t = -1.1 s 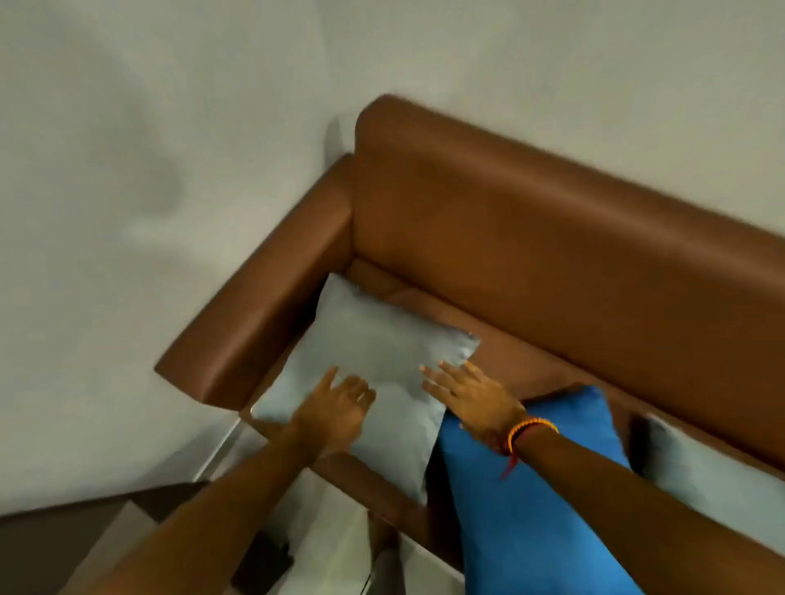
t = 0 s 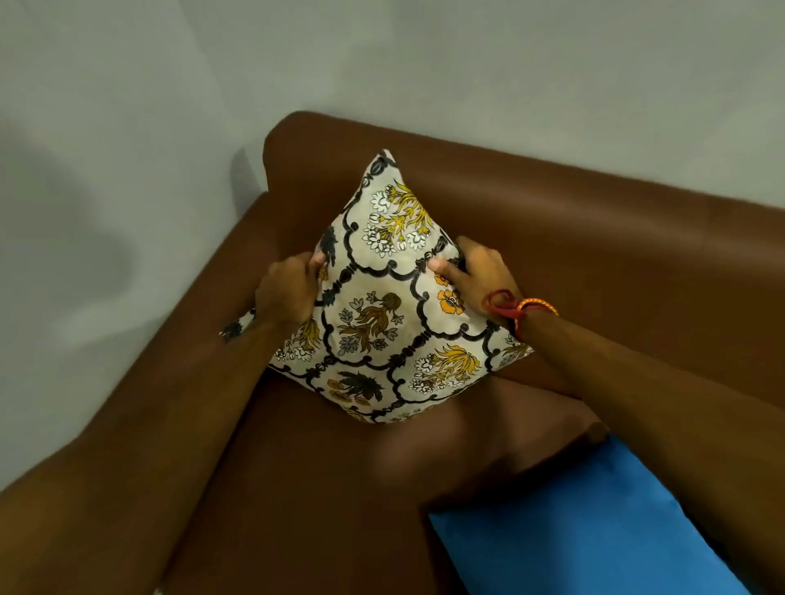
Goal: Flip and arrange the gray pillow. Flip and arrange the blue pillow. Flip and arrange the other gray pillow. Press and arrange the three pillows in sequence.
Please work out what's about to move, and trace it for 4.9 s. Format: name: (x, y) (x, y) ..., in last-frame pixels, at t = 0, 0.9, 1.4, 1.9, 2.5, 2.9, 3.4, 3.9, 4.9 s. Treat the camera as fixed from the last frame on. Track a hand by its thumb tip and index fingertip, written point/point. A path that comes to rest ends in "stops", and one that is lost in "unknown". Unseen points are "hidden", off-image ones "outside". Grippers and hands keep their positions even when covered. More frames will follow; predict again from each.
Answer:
gray pillow with cream floral front: (380, 313) (460, 429) stops
blue pillow with patterned navy front: (589, 534) (584, 582) (607, 485) (599, 350) (604, 361) (604, 361) (604, 361) (604, 361) (573, 332)
left hand: (322, 249)/(318, 279) outside/(532, 575) (649, 510)/(584, 441) (624, 320)/(562, 315) (762, 580)/outside outside outside outside (668, 364)/(661, 311)
right hand: (427, 259)/(455, 270) outside outside/(762, 509) (749, 345)/(727, 316) outside outside outside outside (705, 361)/(737, 319)

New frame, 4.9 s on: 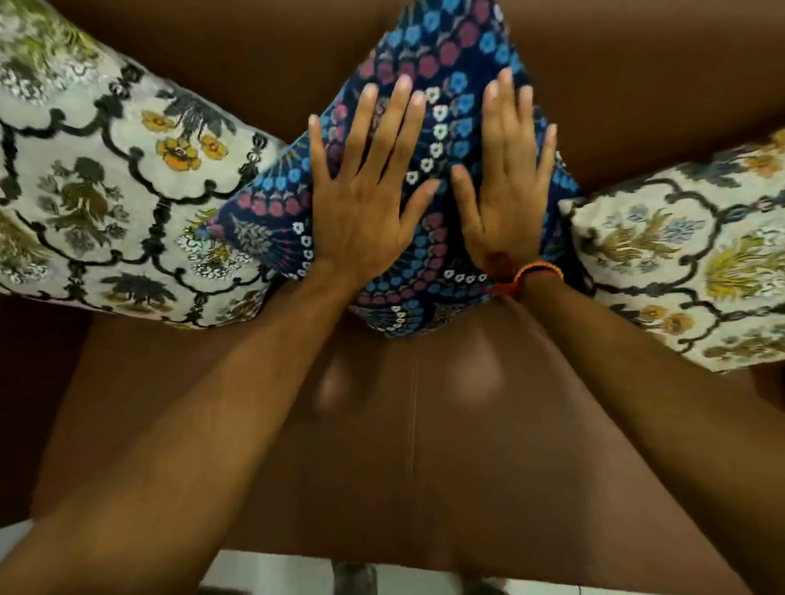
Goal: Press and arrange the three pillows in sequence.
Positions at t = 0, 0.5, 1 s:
gray pillow with cream floral front: (110, 190) (110, 190) (138, 188)
blue pillow with patterned navy front: (411, 184) (477, 193) (477, 193)
left hand: (429, 175)/(404, 106) (163, 112)/(123, 56) (62, 134)/(15, 94)

